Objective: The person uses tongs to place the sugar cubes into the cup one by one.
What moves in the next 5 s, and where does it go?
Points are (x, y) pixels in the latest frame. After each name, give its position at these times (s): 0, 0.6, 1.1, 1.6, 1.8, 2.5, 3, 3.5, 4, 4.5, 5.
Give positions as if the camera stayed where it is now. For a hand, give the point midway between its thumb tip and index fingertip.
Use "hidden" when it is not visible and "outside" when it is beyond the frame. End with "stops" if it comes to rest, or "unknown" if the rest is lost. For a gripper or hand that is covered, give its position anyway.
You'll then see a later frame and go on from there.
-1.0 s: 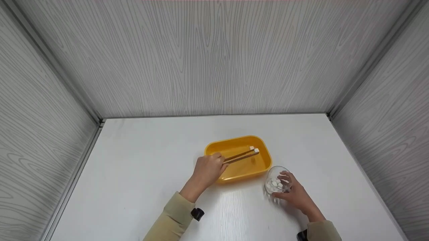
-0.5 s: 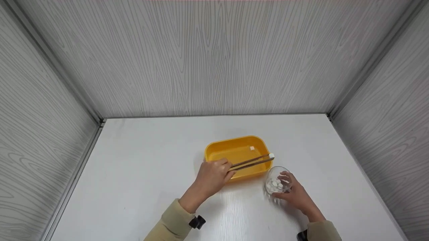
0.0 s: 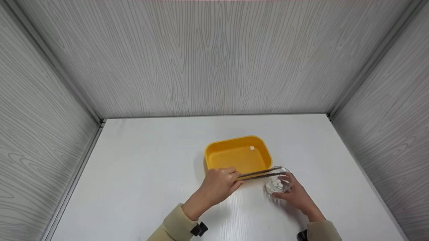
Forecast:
metal tongs: (253, 175) (252, 175) (235, 161) (232, 156) (232, 155) (233, 154) (234, 153) (235, 154) (235, 155) (234, 157) (240, 162)
white sugar cube: (252, 148) (252, 148) (252, 148) (252, 148) (252, 148) (252, 148) (252, 148) (252, 149) (252, 149) (253, 151) (262, 154)
left hand: (237, 178) (236, 176) (224, 164) (220, 159) (221, 158) (223, 156) (225, 156) (226, 156) (226, 157) (224, 160) (228, 165)

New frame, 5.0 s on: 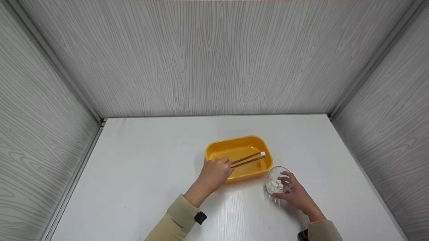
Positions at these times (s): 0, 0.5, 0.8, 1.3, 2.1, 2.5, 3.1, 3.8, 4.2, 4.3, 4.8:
metal tongs: (241, 162) (251, 171) (253, 176) (254, 177) (235, 165) (219, 159) (184, 153) (175, 162) (176, 163) (176, 163) hidden
white sugar cube: (263, 154) (277, 162) (281, 170) hidden hidden hidden hidden hidden hidden hidden hidden
left hand: (229, 164) (236, 173) (237, 179) (240, 180) (223, 170) (207, 164) (176, 158) (168, 165) stops

